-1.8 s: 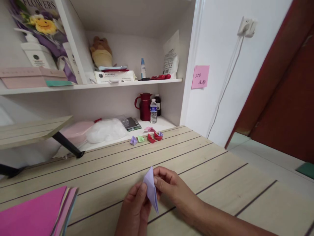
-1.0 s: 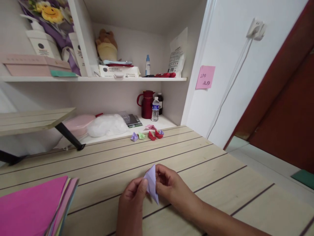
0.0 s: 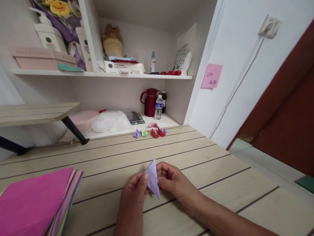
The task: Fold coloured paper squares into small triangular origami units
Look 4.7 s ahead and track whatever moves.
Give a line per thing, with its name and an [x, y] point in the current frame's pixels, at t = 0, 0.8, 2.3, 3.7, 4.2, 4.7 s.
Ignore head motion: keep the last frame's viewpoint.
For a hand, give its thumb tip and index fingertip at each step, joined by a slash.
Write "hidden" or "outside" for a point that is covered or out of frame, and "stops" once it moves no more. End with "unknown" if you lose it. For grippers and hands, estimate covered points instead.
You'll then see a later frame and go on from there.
lilac folded origami paper: [153, 178] [156, 186] [158, 182] outside outside outside
left hand: [151, 174]/[152, 175] [147, 177]/[139, 172] [155, 184]/[152, 180] outside outside outside
right hand: [153, 181]/[155, 177] [150, 190]/[158, 184] [162, 186]/[161, 186] outside outside outside

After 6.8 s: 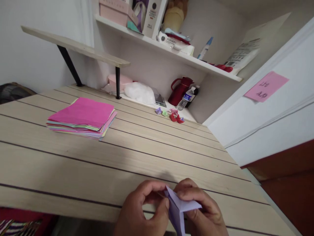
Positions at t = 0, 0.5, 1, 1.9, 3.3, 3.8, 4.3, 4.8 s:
lilac folded origami paper: [179, 209] [180, 212] [179, 207] [164, 195] [163, 193] [163, 192] [161, 191] [163, 193]
left hand: [165, 200]/[169, 189] [164, 195]/[169, 198] [154, 185]/[156, 181] [147, 191]/[153, 186] [151, 195]/[158, 185] [148, 201]/[158, 188] [150, 196]/[156, 187] [150, 203]/[159, 188]
right hand: [186, 208]/[182, 202] [184, 208]/[181, 202] [184, 200]/[180, 194] [180, 193]/[175, 174] [173, 199]/[166, 183] [174, 199]/[167, 192] [171, 195]/[167, 193] [171, 199]/[168, 197]

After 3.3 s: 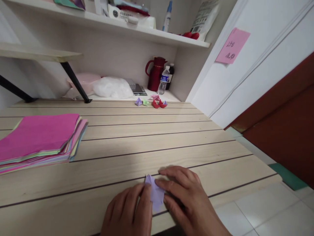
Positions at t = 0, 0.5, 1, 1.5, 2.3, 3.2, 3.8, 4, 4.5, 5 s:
left hand: [143, 201]/[149, 187] [143, 208]/[150, 189] [143, 204]/[147, 191] [145, 210]/[151, 190] [147, 207]/[154, 194] [136, 215]/[148, 195] [149, 204]/[154, 196] [146, 196]/[153, 197] [147, 199]/[153, 193] [146, 203]/[155, 192]
right hand: [168, 195]/[156, 182] [167, 197]/[158, 194] [164, 193]/[159, 193] [165, 197]/[161, 197] [163, 200]/[158, 190] [163, 201]/[149, 187] [166, 207]/[161, 193] [165, 209]/[160, 193] [166, 196]/[160, 192] [165, 193]/[161, 192]

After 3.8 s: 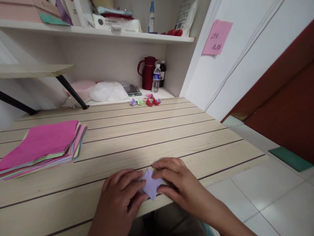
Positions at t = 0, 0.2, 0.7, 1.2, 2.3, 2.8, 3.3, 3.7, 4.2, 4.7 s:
left hand: [144, 190]/[148, 183] [141, 184]/[147, 184] [143, 186]/[147, 181] [142, 190]/[149, 180] [141, 184]/[147, 178] [146, 189]/[152, 185] [144, 184]/[149, 183] [140, 179]/[139, 183] [139, 182]/[140, 184] [137, 179]/[141, 181]
right hand: [157, 190]/[153, 179] [157, 192]/[153, 180] [157, 182]/[152, 179] [157, 179]/[153, 179] [158, 179]/[155, 182] [159, 181]/[154, 181] [156, 182]/[156, 181] [158, 175]/[159, 177] [157, 173]/[157, 176] [156, 171]/[158, 175]

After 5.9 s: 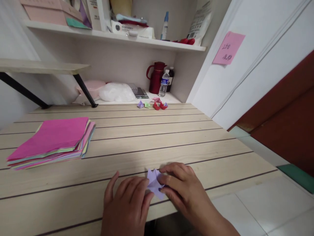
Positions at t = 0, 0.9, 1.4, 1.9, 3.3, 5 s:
lilac folded origami paper: [155, 184] [160, 187] [159, 185] [162, 184] [162, 185] [174, 194]
left hand: [148, 193]/[151, 183] [142, 190]/[155, 188] [146, 188]/[152, 191] [151, 185]/[151, 188] [139, 201]/[159, 181] [167, 185]/[164, 191]
right hand: [163, 186]/[158, 183] [167, 185]/[156, 180] [163, 184]/[162, 188] [162, 179]/[163, 181] [168, 192]/[158, 179] [178, 194]/[177, 197]

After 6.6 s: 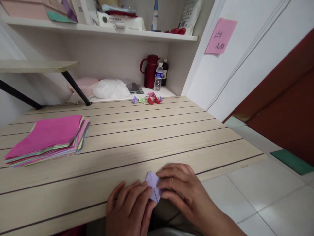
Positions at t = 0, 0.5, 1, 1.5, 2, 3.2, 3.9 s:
lilac folded origami paper: [154, 186] [154, 187] [153, 182] [150, 177] [150, 177] [147, 177] [144, 178]
left hand: [147, 202]/[152, 189] [151, 206]/[152, 191] [147, 194]/[149, 187] [144, 187]/[145, 184] [140, 191]/[144, 184] [144, 179]/[141, 180] [132, 189]/[139, 172]
right hand: [162, 192]/[158, 189] [159, 197]/[159, 190] [159, 192]/[159, 187] [157, 181]/[157, 180] [159, 180]/[157, 182] [149, 172]/[155, 175] [150, 173]/[156, 175]

